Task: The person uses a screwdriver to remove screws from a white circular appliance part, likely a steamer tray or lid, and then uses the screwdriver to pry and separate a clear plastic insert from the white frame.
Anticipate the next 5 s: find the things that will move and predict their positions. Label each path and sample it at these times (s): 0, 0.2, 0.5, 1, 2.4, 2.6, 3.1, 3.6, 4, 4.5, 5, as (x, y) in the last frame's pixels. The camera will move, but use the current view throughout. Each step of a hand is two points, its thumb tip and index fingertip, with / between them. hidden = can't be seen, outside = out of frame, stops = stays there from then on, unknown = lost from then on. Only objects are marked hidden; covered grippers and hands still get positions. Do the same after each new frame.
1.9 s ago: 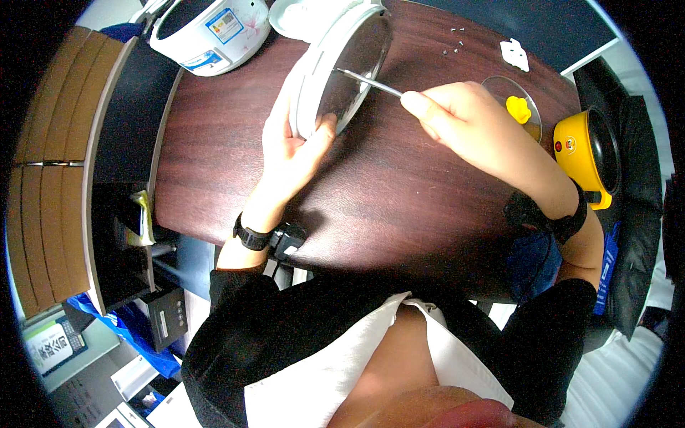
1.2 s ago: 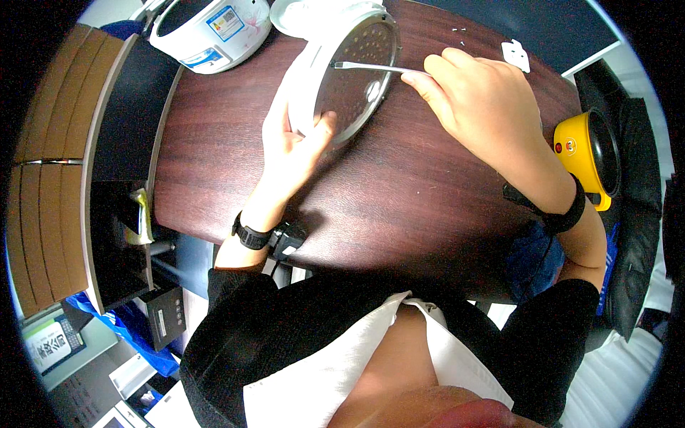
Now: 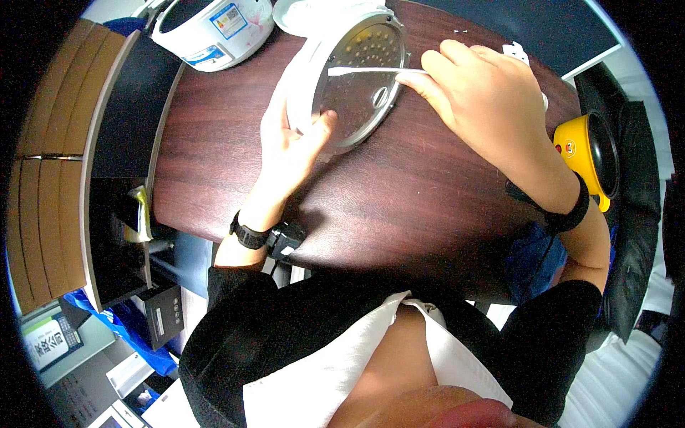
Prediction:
round white cooker lid with metal inner plate: (350, 79) (349, 77) (352, 81) (346, 77) (351, 80) (350, 82) (350, 79) (349, 72) (369, 92) (380, 92) (401, 70)
flathead screwdriver with grey handle: (431, 74) (433, 70) (438, 66) (439, 65) (440, 74) (442, 73) (422, 88) (418, 94) (459, 65) (471, 53) (504, 59)
left hand: (332, 115)/(306, 67) (332, 116)/(308, 70) (335, 116)/(311, 72) (331, 116)/(307, 66) (326, 121)/(310, 69) (329, 119)/(310, 63) (329, 122)/(312, 65) (330, 121)/(314, 66) (337, 128)/(326, 79) (333, 117)/(331, 79) (359, 119)/(352, 93)
right hand: (409, 78)/(442, 77) (418, 76)/(446, 71) (416, 72)/(444, 64) (414, 69)/(443, 65) (414, 78)/(449, 81) (414, 78)/(453, 83) (405, 89)/(438, 109) (409, 93)/(449, 128) (452, 70)/(476, 78) (439, 60)/(444, 44) (459, 48)/(466, 46)

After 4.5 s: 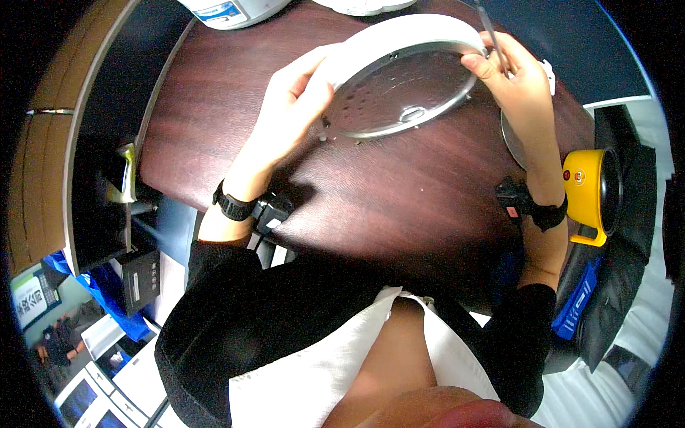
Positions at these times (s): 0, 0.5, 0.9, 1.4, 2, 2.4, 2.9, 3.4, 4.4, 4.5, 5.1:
round white cooker lid with metal inner plate: (400, 77) (426, 59) (431, 60) (431, 60) (425, 79) (417, 76) (400, 56) (396, 52) (384, 40) (385, 40) (378, 41)
flathead screwdriver with grey handle: (502, 58) (536, 73) (555, 78) (542, 58) (522, 85) (512, 72) (467, 94) (454, 97) (431, 115) (431, 108) (438, 103)
left hand: (346, 94)/(350, 53) (371, 101)/(368, 73) (369, 109)/(367, 83) (381, 108)/(371, 109) (375, 112)/(365, 100) (377, 116)/(367, 95) (366, 99)/(363, 62) (373, 100)/(363, 53) (363, 92)/(357, 51) (363, 92)/(358, 51) (364, 99)/(353, 44)
right hand: (468, 58)/(476, 43) (492, 50)/(499, 50) (509, 49)/(511, 44) (509, 60)/(530, 41) (492, 69)/(505, 47) (485, 65)/(495, 49) (458, 95)/(474, 100) (450, 101)/(463, 106) (427, 117)/(442, 153) (428, 111)/(443, 141) (427, 105)/(444, 121)

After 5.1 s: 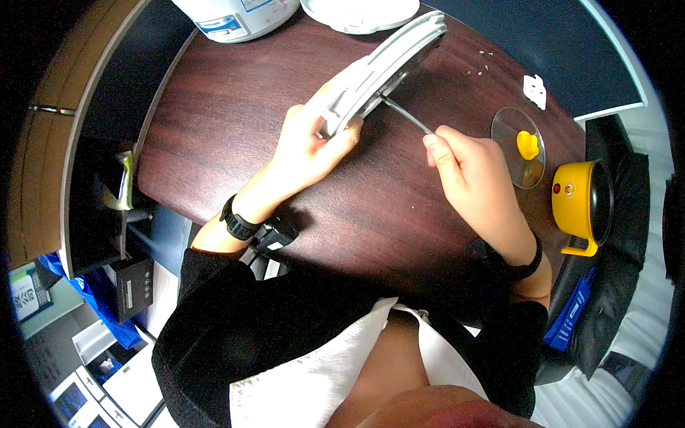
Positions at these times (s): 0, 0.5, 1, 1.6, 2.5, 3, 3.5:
flathead screwdriver with grey handle: (436, 139) (434, 141) (431, 148) (454, 135) (424, 149) (430, 141) (438, 139)
left hand: (366, 131)/(358, 75) (366, 128)/(357, 64) (359, 131)/(347, 64) (363, 125)/(334, 54) (354, 135)/(336, 72) (359, 131)/(335, 61) (360, 133)/(339, 61)
right hand: (426, 142)/(440, 155) (429, 145)/(439, 170) (422, 147)/(441, 178) (439, 138)/(464, 151) (416, 154)/(438, 185) (416, 146)/(436, 165) (426, 142)/(449, 157)

